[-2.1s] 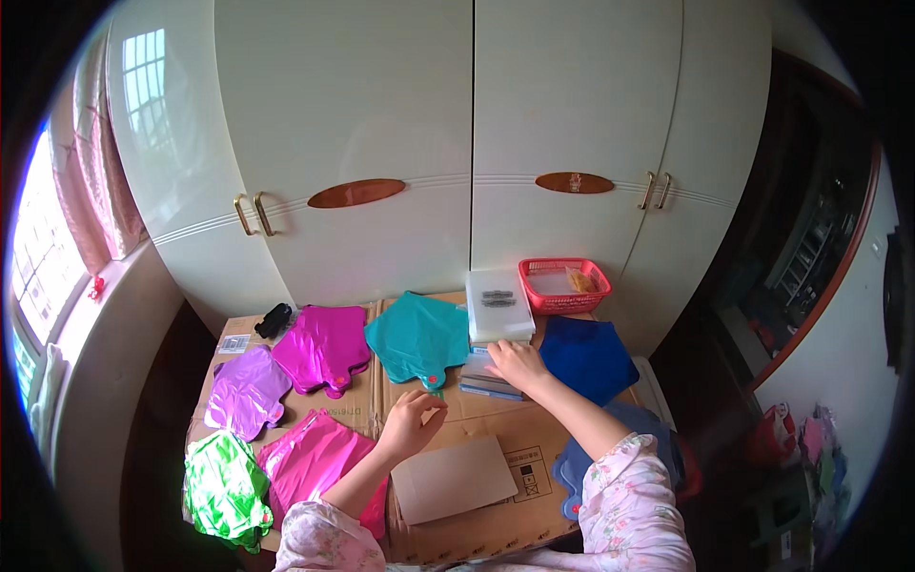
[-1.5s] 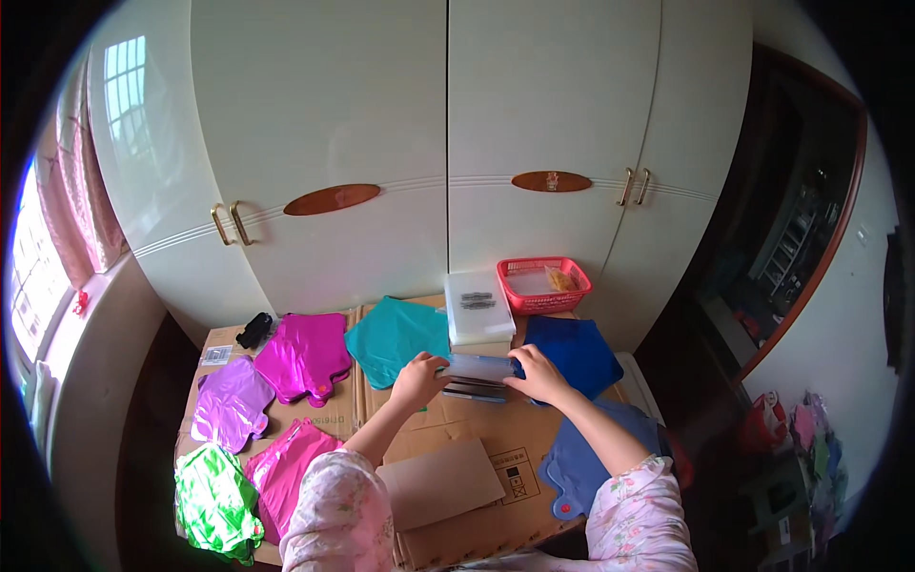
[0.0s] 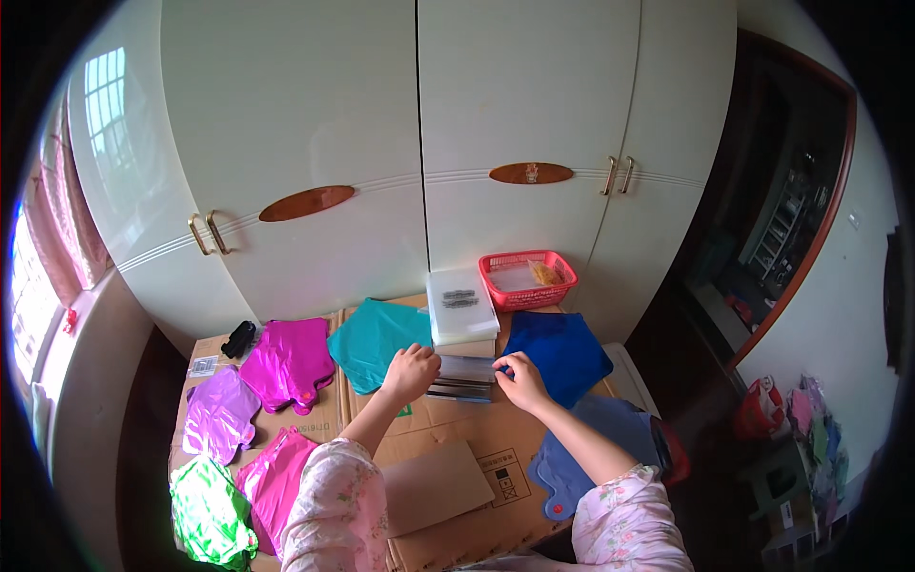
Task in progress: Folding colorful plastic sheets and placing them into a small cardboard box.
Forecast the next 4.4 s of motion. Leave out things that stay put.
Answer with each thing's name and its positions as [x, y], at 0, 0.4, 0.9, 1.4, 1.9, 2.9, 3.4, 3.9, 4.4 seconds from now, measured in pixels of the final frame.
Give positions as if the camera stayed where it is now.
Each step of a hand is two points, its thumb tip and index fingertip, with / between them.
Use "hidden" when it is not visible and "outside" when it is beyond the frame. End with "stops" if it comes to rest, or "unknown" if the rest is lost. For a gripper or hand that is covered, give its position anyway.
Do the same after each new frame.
bunch of brown cardboard cards with blue printed side: [436, 488] [436, 488] [436, 488] [426, 486] [427, 498] outside outside outside outside
left hand: [436, 372]/[433, 368] [424, 377]/[418, 373] [364, 520]/[351, 493] [378, 525]/[371, 500] [379, 534]/[364, 505] outside outside outside outside
right hand: [497, 373]/[497, 367] [494, 372]/[492, 369] [480, 483]/[479, 454] [478, 483]/[479, 457] [480, 495]/[475, 479] outside outside outside outside

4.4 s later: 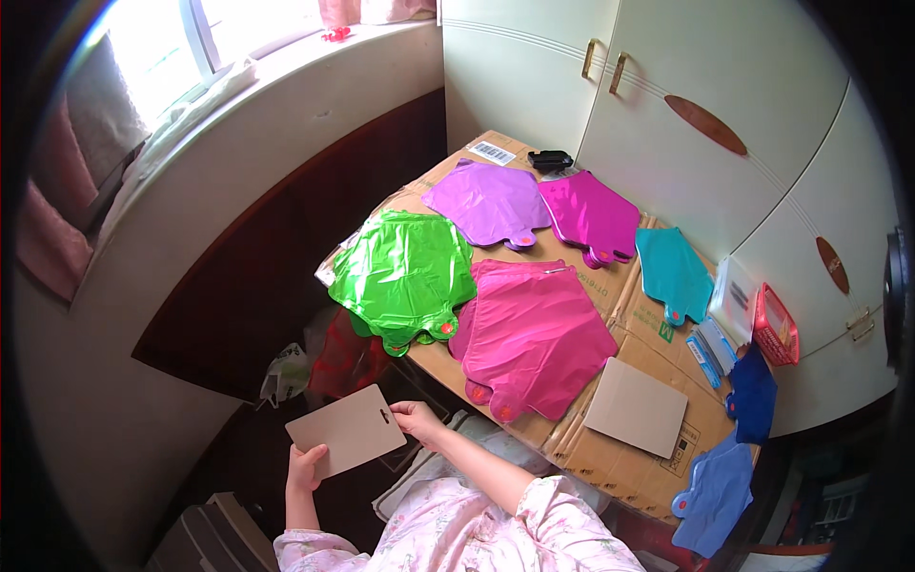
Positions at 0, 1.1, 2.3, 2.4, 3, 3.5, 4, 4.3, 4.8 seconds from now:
bunch of brown cardboard cards with blue printed side: [346, 430] [609, 466] [607, 477] [606, 481] [619, 503] [631, 504] [652, 517] [663, 488] [634, 466]
left hand: [325, 447]/[325, 433] [570, 451]/[587, 446] [604, 429]/[586, 437] [605, 433]/[584, 439] [616, 496]/[605, 489] [598, 504]/[585, 489] [625, 477]/[648, 511] [634, 455]/[647, 455] [594, 429]/[612, 429]
right hand: [386, 415]/[379, 411] [626, 482]/[629, 471] [606, 502]/[612, 487] [604, 504]/[611, 486] [638, 496]/[648, 489] [660, 493]/[665, 494] [658, 462]/[653, 465] [702, 382]/[708, 376] [702, 361]/[703, 366]

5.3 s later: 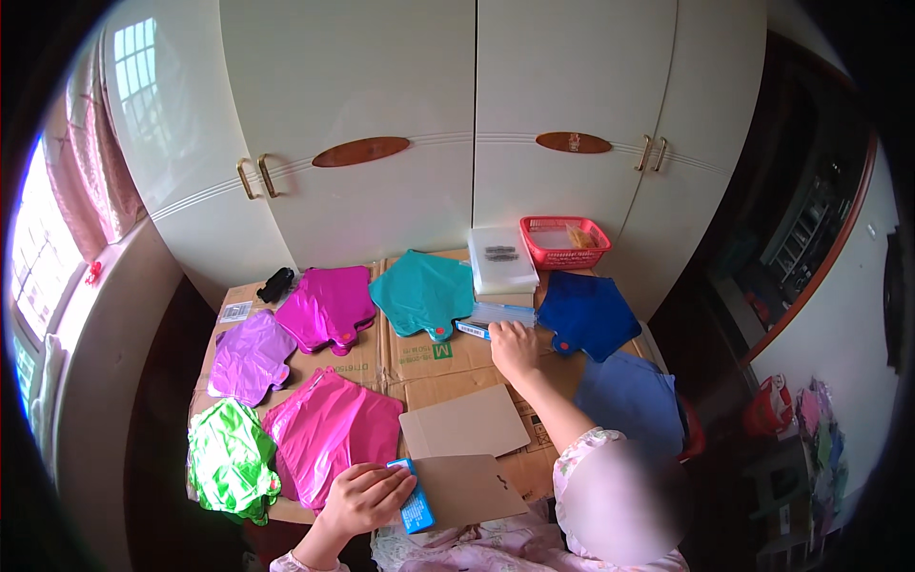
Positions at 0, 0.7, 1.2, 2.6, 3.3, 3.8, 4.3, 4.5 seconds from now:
bunch of brown cardboard cards with blue printed side: [457, 493] [495, 382] [517, 363] [522, 344] [516, 348] stops
left hand: [402, 491]/[414, 479] [470, 407]/[473, 397] [511, 398]/[506, 397] [499, 354]/[494, 337] [428, 472]/[407, 424] stops
right hand: [498, 333]/[498, 336] [539, 336]/[537, 334] [515, 343]/[517, 340] [542, 347]/[543, 338] [512, 441]/[523, 413] [514, 434]/[526, 403] [524, 419]/[527, 403] [524, 414]/[523, 399]

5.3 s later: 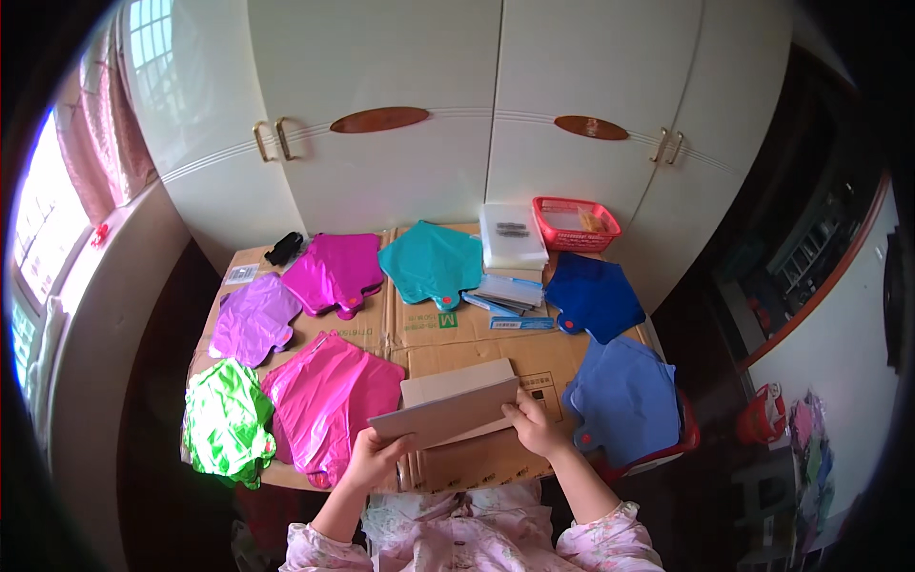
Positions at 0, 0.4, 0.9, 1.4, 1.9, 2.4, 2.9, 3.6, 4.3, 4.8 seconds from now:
bunch of brown cardboard cards with blue printed side: [446, 415] [326, 531] outside [307, 569] [313, 562] [459, 464] [436, 468] [454, 476] [463, 484] [472, 479]
left hand: [409, 439]/[415, 433] [311, 554]/[303, 540] outside outside outside [422, 472]/[426, 462] [395, 455]/[394, 438] [405, 447]/[407, 460] [456, 479]/[449, 473] [453, 475]/[434, 483]
right hand: [503, 405]/[494, 392] [365, 503]/[360, 491] [319, 542]/[322, 535] [321, 539]/[314, 539] [336, 543]/[322, 533] [489, 463]/[481, 453] [467, 491]/[462, 472] [483, 479]/[477, 471] [452, 468]/[460, 460] [467, 453]/[472, 451]

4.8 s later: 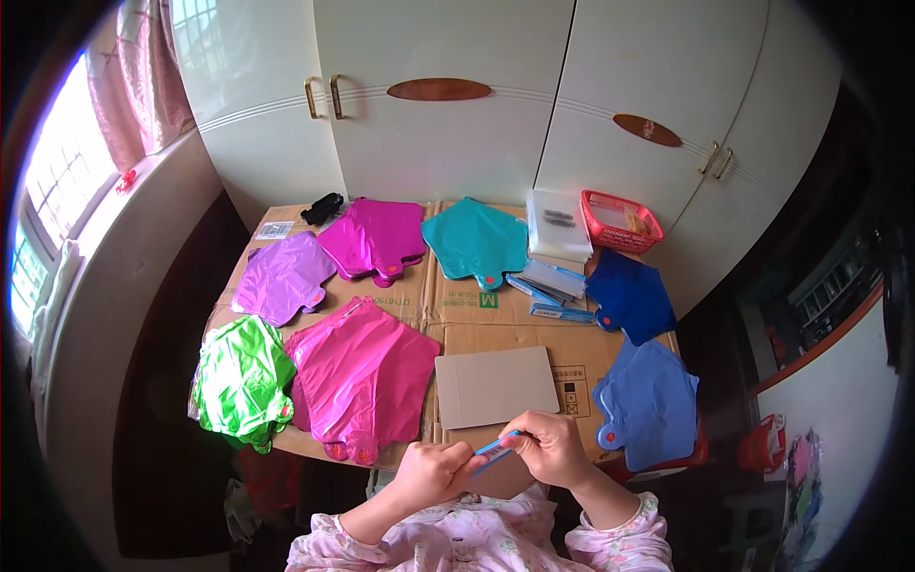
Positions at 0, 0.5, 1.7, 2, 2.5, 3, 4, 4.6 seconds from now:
bunch of brown cardboard cards with blue printed side: [500, 465] [515, 454] [514, 360] [513, 349] [527, 318] [529, 308] [522, 304] [522, 304]
left hand: [479, 460]/[458, 466] [481, 475]/[464, 473] [466, 366]/[472, 363] [467, 364]/[471, 360] [505, 323]/[509, 309] [510, 310]/[514, 294] [459, 414]/[458, 352] [459, 412]/[457, 351]
right hand: [501, 438]/[507, 437] [523, 426]/[528, 426] [553, 311]/[557, 298] [554, 305]/[557, 303] [553, 303]/[556, 301] [551, 307]/[555, 303] [547, 388]/[557, 374] [554, 375]/[559, 357]

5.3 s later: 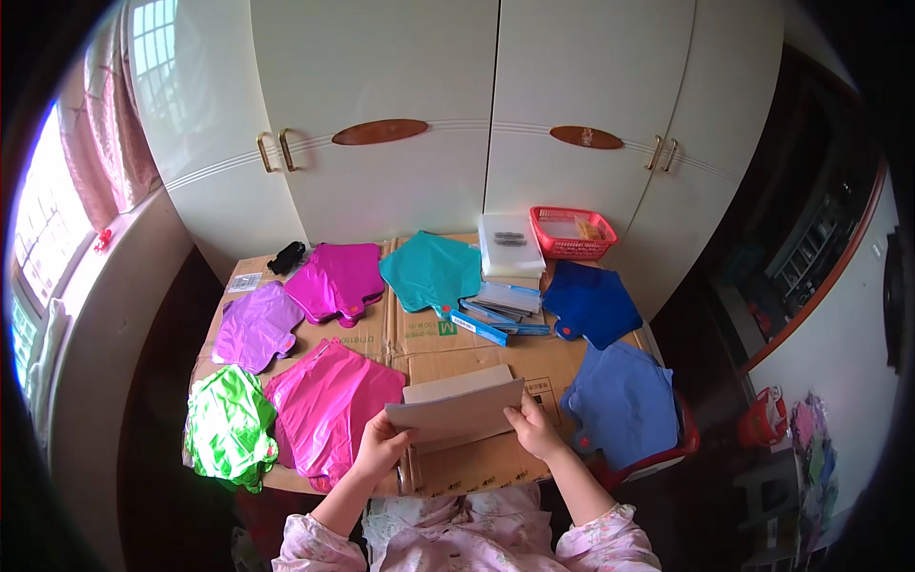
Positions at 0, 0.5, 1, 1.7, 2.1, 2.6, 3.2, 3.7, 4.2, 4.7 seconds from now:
bunch of brown cardboard cards: [455, 415] [334, 507] outside [283, 569] [368, 509] [494, 425] [493, 427] [480, 417] [485, 408] [485, 408]
bunch of brown cardboard cards: [457, 383] [457, 383] [457, 383] [457, 383] [457, 383] [457, 383] [460, 388] [369, 415] [417, 448] [306, 537]
left hand: [416, 429]/[415, 414] [331, 530]/[328, 519] outside outside [308, 519]/[308, 505] [415, 415]/[408, 399] [433, 412]/[432, 393] [331, 450]/[318, 441] [385, 477]/[378, 471] [293, 567]/[282, 557]
right hand: [506, 406]/[502, 381] [403, 479]/[392, 469] [309, 537]/[312, 528] [308, 543]/[297, 540] [431, 489]/[422, 476] [543, 408]/[528, 394] [539, 412]/[527, 396] [520, 400]/[529, 379] [471, 427]/[458, 415] [346, 509]/[335, 494]

